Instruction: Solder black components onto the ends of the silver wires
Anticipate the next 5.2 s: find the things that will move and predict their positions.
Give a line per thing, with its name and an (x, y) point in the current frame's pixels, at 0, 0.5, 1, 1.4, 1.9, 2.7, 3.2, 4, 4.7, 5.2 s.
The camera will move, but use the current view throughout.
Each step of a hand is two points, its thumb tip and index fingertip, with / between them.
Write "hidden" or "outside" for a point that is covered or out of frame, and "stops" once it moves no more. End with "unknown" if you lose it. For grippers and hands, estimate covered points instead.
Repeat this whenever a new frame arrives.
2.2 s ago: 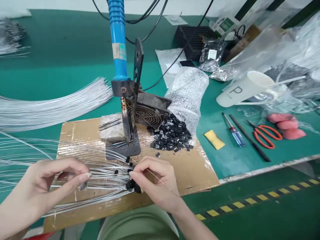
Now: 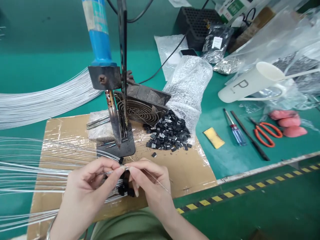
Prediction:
thin solder wire: (154, 178) (153, 176) (156, 175) (153, 175) (151, 175) (150, 175) (150, 175) (150, 176) (154, 170) (152, 173)
small bunch of silver wires: (53, 171) (52, 171) (52, 171) (51, 171) (51, 172) (49, 177) (49, 177) (49, 177) (49, 172) (49, 174)
left hand: (121, 169)/(120, 174) (121, 171)/(120, 178) (121, 172)/(120, 180) (119, 170)/(118, 177) (118, 170)/(118, 176) (120, 169)/(122, 177) (120, 169)/(121, 176) (115, 169)/(115, 173) stops
right hand: (129, 169)/(122, 170) (128, 170)/(125, 173) (127, 170)/(126, 174) (129, 168)/(126, 172) (130, 166)/(127, 171) (129, 167)/(124, 172) (129, 166)/(124, 172) (123, 168)/(122, 171) (125, 172)/(127, 175) (127, 168)/(125, 172)

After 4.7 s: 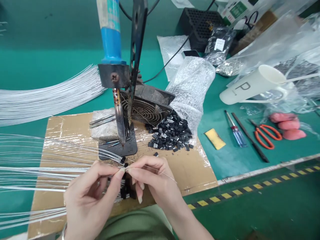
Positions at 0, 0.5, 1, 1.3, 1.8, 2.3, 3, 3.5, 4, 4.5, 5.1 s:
thin solder wire: (157, 170) (155, 172) (154, 173) (152, 175) (175, 163) (180, 161) (158, 167) (156, 171) (148, 165) (140, 161) (156, 174)
small bunch of silver wires: (53, 170) (53, 171) (53, 172) (54, 173) (56, 174) (56, 172) (60, 168) (59, 167) (57, 167) (53, 165) (52, 163)
small black component: (156, 154) (156, 154) (156, 154) (156, 154) (156, 155) (156, 150) (129, 155) (126, 157) (126, 158) (126, 155) (127, 150)
left hand: (118, 173)/(117, 177) (118, 170)/(118, 174) (118, 171)/(118, 173) (119, 169)/(117, 172) (116, 167)/(118, 166) (116, 165)/(117, 167) (120, 162)/(120, 166) (121, 163)/(123, 168) (123, 161)/(123, 167) (119, 157)/(121, 162) (119, 152)/(120, 155)
right hand: (129, 171)/(130, 175) (130, 167)/(128, 171) (131, 166)/(128, 171) (132, 166)/(125, 169) (159, 155)/(156, 154) (159, 153)/(157, 152) (129, 154)/(130, 159) (126, 157)/(125, 162) (143, 157)/(128, 149) (150, 161)/(153, 176) (136, 162)/(142, 170)

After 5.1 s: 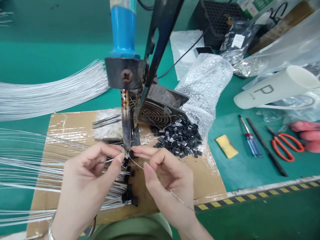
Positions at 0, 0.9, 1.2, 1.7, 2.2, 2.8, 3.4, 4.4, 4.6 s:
small bunch of silver wires: (50, 167) (49, 166) (48, 166) (46, 167) (45, 167) (44, 168) (42, 170) stops

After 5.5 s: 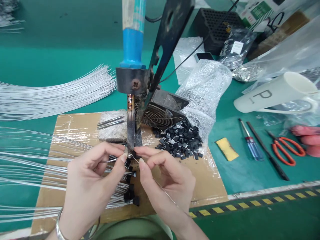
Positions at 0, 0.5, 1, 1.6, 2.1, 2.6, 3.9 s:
left hand: (125, 156)/(126, 160) (124, 156)/(126, 160) (124, 157)/(125, 161) (124, 158)/(125, 162) (125, 157)/(125, 162) (124, 156)/(125, 158) (68, 110)/(69, 111)
right hand: (139, 165)/(143, 175) (139, 165)/(141, 175) (138, 165)/(140, 174) (138, 164)/(139, 173) (139, 164)/(141, 176) (138, 161)/(141, 172) (194, 163)/(170, 158)

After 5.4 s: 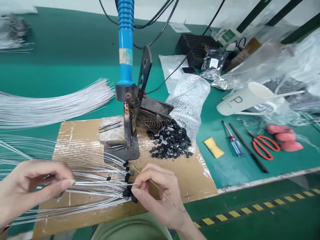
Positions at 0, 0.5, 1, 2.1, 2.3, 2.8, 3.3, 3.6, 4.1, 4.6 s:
thin solder wire: (160, 189) (158, 187) (159, 187) (154, 181) (155, 170) (153, 176) (151, 176) (151, 175) (156, 173) (151, 170)
small bunch of silver wires: (78, 183) (82, 182) (63, 176) (62, 171) (60, 171) (61, 170) (63, 170) (64, 169) (65, 169) (68, 168)
right hand: (131, 185)/(134, 194) (126, 181)/(132, 195) (128, 184)/(133, 195) (131, 174)/(129, 183) (160, 159)/(134, 167) (137, 165)/(127, 171) (128, 170)/(126, 170) (129, 170)/(128, 172) (128, 171)/(130, 174) (130, 165)/(129, 170)

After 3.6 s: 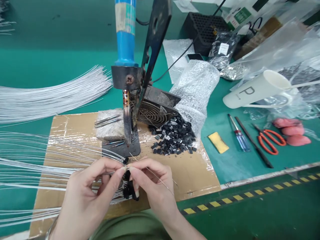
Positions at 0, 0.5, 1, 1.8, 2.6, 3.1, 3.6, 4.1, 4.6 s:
thin solder wire: (154, 175) (159, 172) (153, 170) (153, 170) (154, 171) (153, 171) (156, 167) (154, 171) (155, 174)
small bunch of silver wires: (54, 171) (55, 171) (59, 169) (61, 169) (62, 169) (61, 169) (61, 168) (60, 169) (63, 172)
left hand: (124, 169)/(125, 175) (126, 170)/(123, 180) (122, 166)/(121, 173) (120, 165)/(121, 169) (119, 163)/(120, 167) (120, 166)/(120, 170) (121, 167)/(120, 170) (120, 166)/(120, 168) (122, 165)/(122, 167)
right hand: (129, 170)/(129, 172) (128, 170)/(130, 174) (130, 164)/(129, 168) (130, 162)/(127, 164) (127, 163)/(127, 163) (128, 163)/(128, 166) (129, 165)/(131, 169) (130, 163)/(128, 166) (133, 163)/(128, 164)

